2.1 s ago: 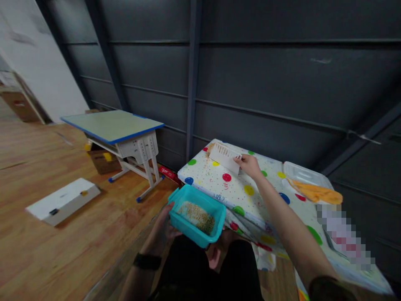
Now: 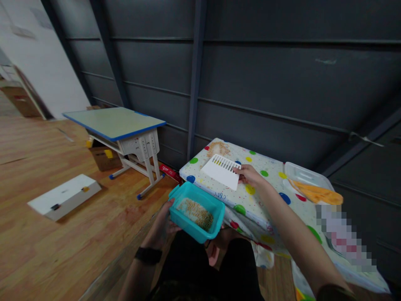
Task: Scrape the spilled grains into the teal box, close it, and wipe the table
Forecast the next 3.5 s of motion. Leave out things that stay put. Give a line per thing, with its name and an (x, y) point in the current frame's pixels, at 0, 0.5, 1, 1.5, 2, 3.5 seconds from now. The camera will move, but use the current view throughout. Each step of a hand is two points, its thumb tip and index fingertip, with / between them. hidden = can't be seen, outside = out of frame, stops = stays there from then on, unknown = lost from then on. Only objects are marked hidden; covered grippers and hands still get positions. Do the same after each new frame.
white slotted scraper: (221, 171) (219, 182) (222, 159) (219, 167) (217, 177) (212, 180)
right hand: (232, 170)/(233, 171) (231, 180)/(230, 181) (231, 161)/(232, 161) (229, 166)/(229, 165) (228, 175)/(228, 175) (224, 177)/(224, 179)

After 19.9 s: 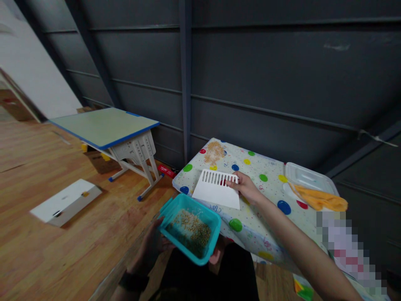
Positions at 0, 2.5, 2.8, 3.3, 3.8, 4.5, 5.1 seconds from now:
white slotted scraper: (217, 188) (225, 180) (218, 193) (236, 171) (228, 187) (226, 159) (218, 173)
right hand: (226, 181)/(232, 180) (233, 177)/(239, 179) (228, 190)/(235, 191) (244, 171)/(252, 173) (237, 185)/(245, 187) (232, 159)/(241, 158) (226, 170)/(234, 169)

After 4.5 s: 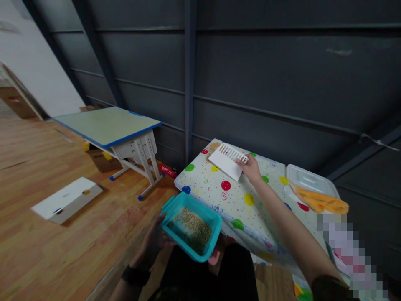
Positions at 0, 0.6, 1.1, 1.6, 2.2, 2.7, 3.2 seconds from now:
teal plastic box: (192, 227) (191, 225) (191, 226) (190, 225) (192, 225) (193, 227) (207, 237)
white slotted scraper: (228, 161) (220, 174) (215, 191) (223, 164) (213, 178) (226, 183) (236, 194)
left hand: (168, 217)/(172, 214) (166, 216)/(171, 213) (167, 216)/(173, 214) (165, 216)/(171, 215) (166, 216)/(171, 213) (169, 219)/(174, 216) (182, 223)/(187, 222)
right hand: (235, 160)/(243, 160) (228, 171)/(236, 171) (225, 187)/(230, 186) (230, 163)/(237, 165) (221, 175)/(228, 174) (238, 183)/(246, 185) (248, 193)/(255, 197)

